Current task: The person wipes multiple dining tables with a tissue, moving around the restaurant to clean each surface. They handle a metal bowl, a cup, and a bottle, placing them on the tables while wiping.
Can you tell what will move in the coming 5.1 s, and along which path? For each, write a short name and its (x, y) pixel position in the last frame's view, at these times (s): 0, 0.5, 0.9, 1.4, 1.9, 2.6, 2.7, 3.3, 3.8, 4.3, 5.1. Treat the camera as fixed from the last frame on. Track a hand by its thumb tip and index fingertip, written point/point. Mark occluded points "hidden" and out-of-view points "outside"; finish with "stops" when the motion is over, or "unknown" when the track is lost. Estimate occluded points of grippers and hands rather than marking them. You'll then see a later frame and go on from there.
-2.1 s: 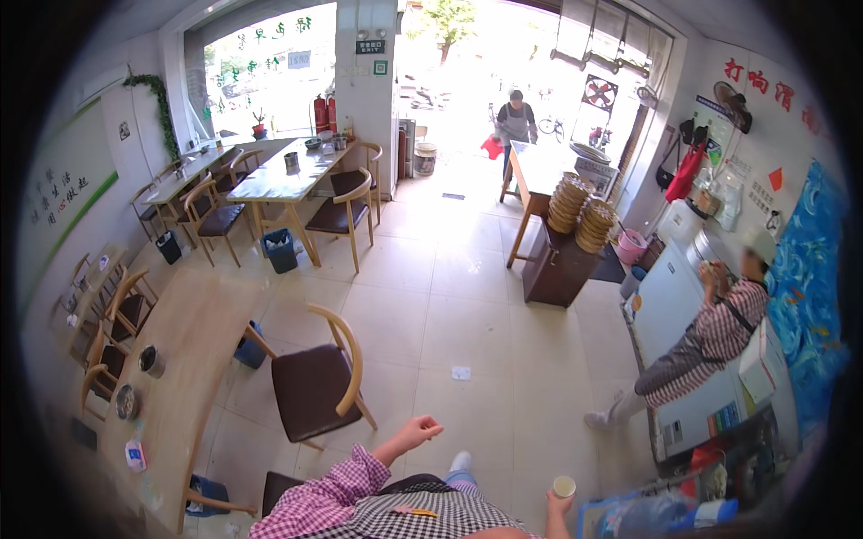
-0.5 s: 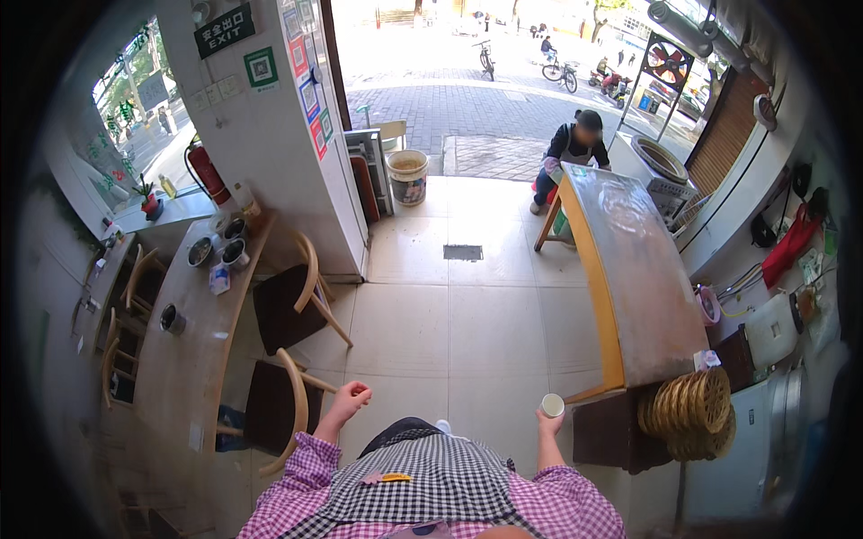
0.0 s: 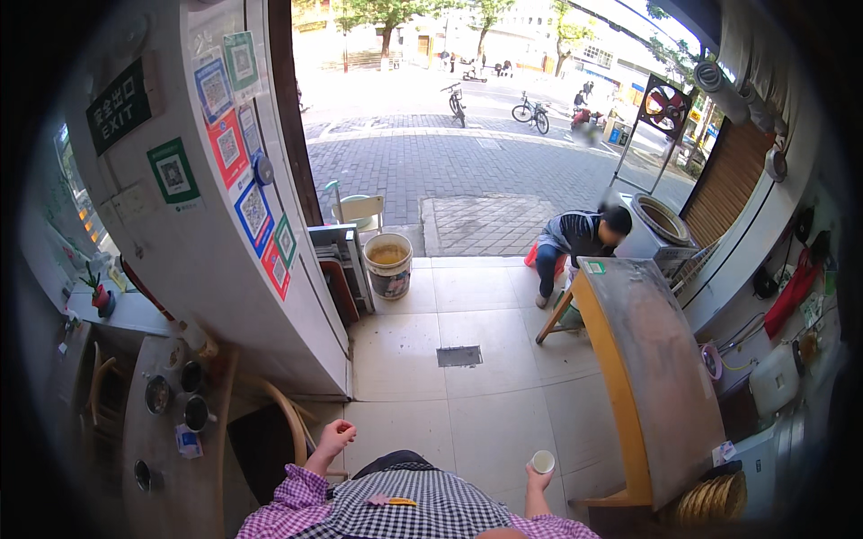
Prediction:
white paper cup: (542, 462) (499, 333) (444, 145) (449, 201) (448, 239) (410, 248) (421, 250) (433, 256) (427, 255) (446, 273) (378, 187)
left hand: (355, 428)/(354, 428) (349, 333)/(348, 336) (352, 286)/(352, 288) (351, 301)/(351, 304) (337, 353)/(337, 357) (152, 231)/(143, 198) (147, 230)/(143, 191) (153, 244)/(143, 208) (114, 245)/(93, 234) (277, 294)/(281, 284) (341, 240)/(345, 237)
right hand: (525, 464)/(549, 460) (483, 320)/(497, 317) (438, 151)/(454, 145) (443, 208)/(455, 201) (451, 238)/(452, 240) (409, 242)/(413, 241) (420, 244)/(424, 243) (429, 251)/(434, 252) (423, 251)/(427, 250) (441, 275)/(452, 272) (381, 191)/(386, 187)

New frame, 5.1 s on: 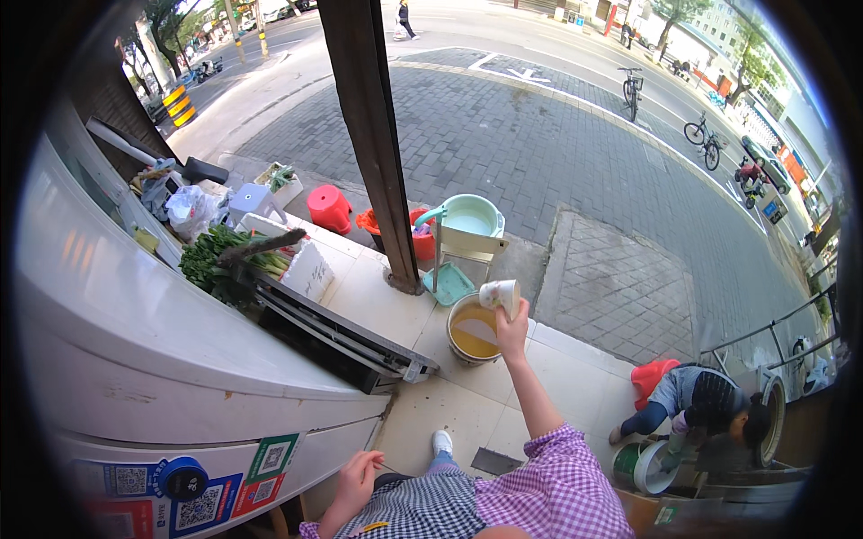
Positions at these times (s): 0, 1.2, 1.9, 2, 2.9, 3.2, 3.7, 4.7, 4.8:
brown rag: hidden hidden (215, 453) (215, 453) (285, 535) outside outside hidden hidden
left hand: (372, 464)/(380, 457) outside/(354, 532) outside outside outside outside outside outside outside
right hand: (501, 309)/(512, 300) (471, 435)/(471, 432) (259, 501)/(261, 498) (249, 491)/(251, 487) outside/(308, 531) outside outside outside outside

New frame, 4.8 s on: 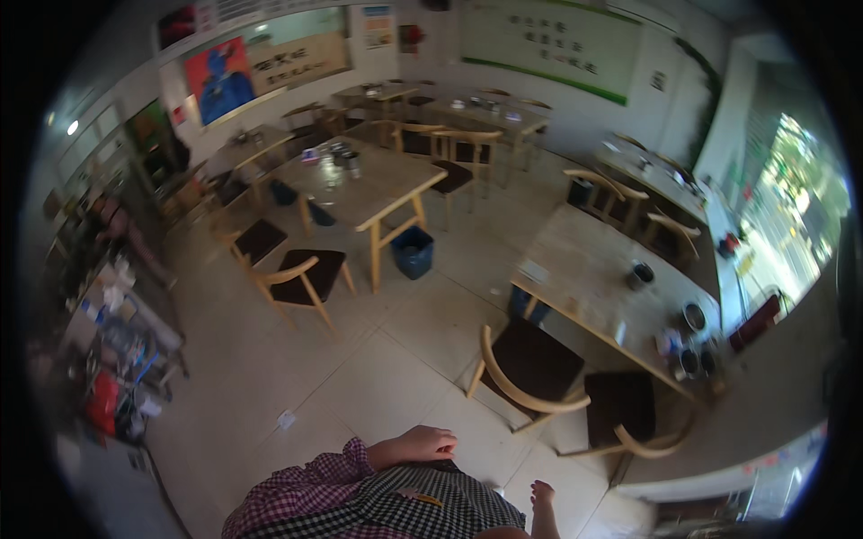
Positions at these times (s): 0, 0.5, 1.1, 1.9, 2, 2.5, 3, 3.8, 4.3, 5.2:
wooden chair with brown seat: (307, 278) (307, 278) (307, 278) (304, 278) (306, 279) (313, 292) (312, 292) (320, 292) stops
wooden chair with brown seat: (258, 243) (258, 243) (258, 243) (258, 243) (258, 243) (258, 243) (258, 243) (249, 226) (255, 202) (255, 202)
left hand: (456, 460)/(447, 454) (368, 343)/(368, 345) (258, 323)/(259, 323) (221, 265)/(222, 265) (228, 262)/(229, 262) (245, 248)/(248, 245) (245, 252)/(249, 251) (225, 246)/(223, 246) (278, 186)/(277, 187) (310, 158)/(312, 158)
right hand: (537, 489)/(536, 485) (440, 353)/(438, 354) (326, 296)/(325, 297) (276, 306)/(279, 305) (276, 306)/(279, 305) (278, 315)/(278, 317) (267, 299)/(271, 302) (297, 264)/(299, 270) (318, 188)/(320, 192) (310, 189)/(311, 191)

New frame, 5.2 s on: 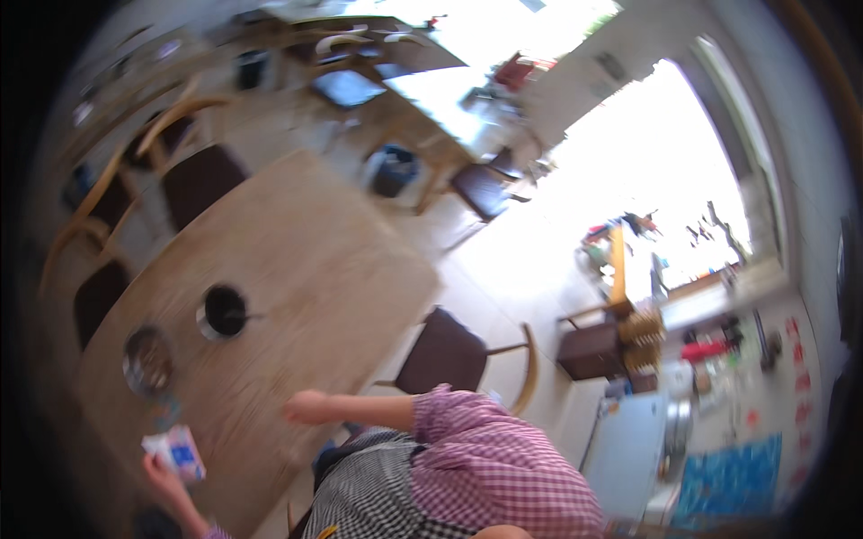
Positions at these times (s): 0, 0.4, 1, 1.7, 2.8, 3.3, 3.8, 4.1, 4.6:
pink and blue tissue pack: (177, 454) (170, 433) (194, 457) (183, 432) stops
white tissue: hidden hidden (178, 444) (315, 355) (223, 285) (247, 304) (236, 307) (239, 295) (252, 296)
left hand: (158, 457)/(154, 455) (154, 435)/(146, 432) (170, 438)/(161, 434) (285, 371)/(287, 371) (211, 331)/(212, 335) (229, 328)/(217, 332) (213, 291)/(208, 291) (198, 296)/(195, 297) (211, 312)/(209, 319)
right hand: (295, 419)/(297, 418) (312, 416)/(311, 411) (310, 407)/(309, 406) (311, 334)/(312, 329) (220, 285)/(225, 284) (245, 299)/(247, 304) (236, 308)/(239, 311) (233, 294)/(240, 296) (247, 295)/(253, 297)

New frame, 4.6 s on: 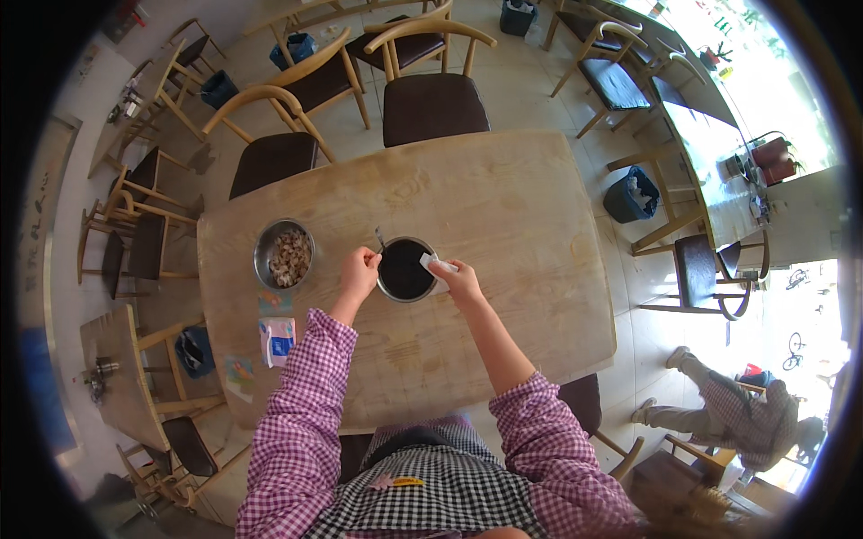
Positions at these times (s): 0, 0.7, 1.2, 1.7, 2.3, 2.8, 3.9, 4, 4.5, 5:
white tissue: (434, 265) (433, 316) (404, 346) (421, 341) (387, 293) (406, 317) (392, 296) (394, 294) (489, 319) (480, 334)
metal cup of dark sauce: (406, 269) (421, 291) (420, 291) (420, 291) (420, 291) (420, 291) (420, 291) (420, 291) (418, 291) (383, 300)
metal spoon: (380, 240) (380, 240) (380, 240) (380, 240) (392, 291) (402, 334) hidden hidden (384, 292) (350, 302)
left hand: (379, 255)/(375, 259) (397, 305)/(400, 311) (390, 345)/(397, 340) (396, 335)/(398, 334) (383, 297)/(377, 302) (395, 340)/(397, 336) (386, 302)/(379, 306) (387, 300)/(380, 304) (383, 297)/(384, 298) (346, 305)/(350, 310)
right hand: (430, 263)/(435, 266) (433, 308)/(432, 308) (414, 337)/(414, 335) (419, 349)/(424, 343) (392, 294)/(396, 290) (421, 321)/(419, 317) (400, 302)/(402, 298) (405, 299)/(407, 295) (491, 320)/(493, 317) (483, 336)/(484, 332)

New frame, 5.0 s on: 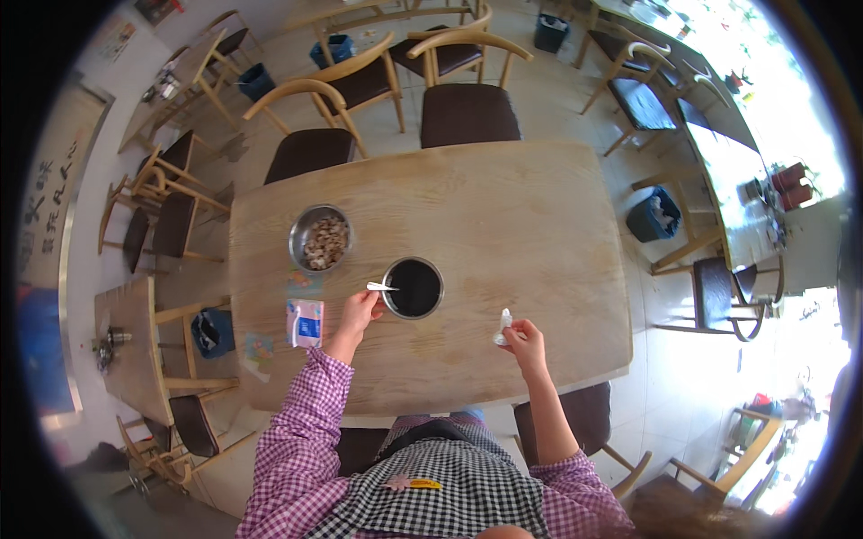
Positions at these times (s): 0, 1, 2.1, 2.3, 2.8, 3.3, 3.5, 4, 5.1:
wooden chair with brown seat: (359, 449) (359, 449) (359, 449) (359, 449) (354, 504) (347, 511) (343, 508) hidden hidden
white tissue: (503, 327) (507, 339) (499, 346) (493, 345) (482, 413) (386, 496) (322, 514) (241, 468) (186, 464)
metal bowl of garlic: (321, 239) (406, 283) stops
wooden chair with brown seat: (191, 426) (191, 426) (191, 426) (191, 426) (191, 426) (191, 426) (191, 426) (191, 426) (198, 452)
left hand: (376, 289)/(380, 295) (386, 317)/(388, 319) (380, 346)/(332, 311) (321, 449)/(297, 447) (377, 524)/(362, 538) (368, 520)/(372, 516) (366, 524)/(368, 512) (261, 511)/(256, 504) (207, 501)/(205, 499)
right hand: (506, 329)/(506, 326) (510, 340)/(510, 339) (501, 351)/(503, 351) (495, 349)/(498, 346) (474, 413)/(475, 408) (385, 497)/(385, 492) (325, 515)/(325, 512) (240, 468)/(242, 465) (185, 465)/(187, 462)

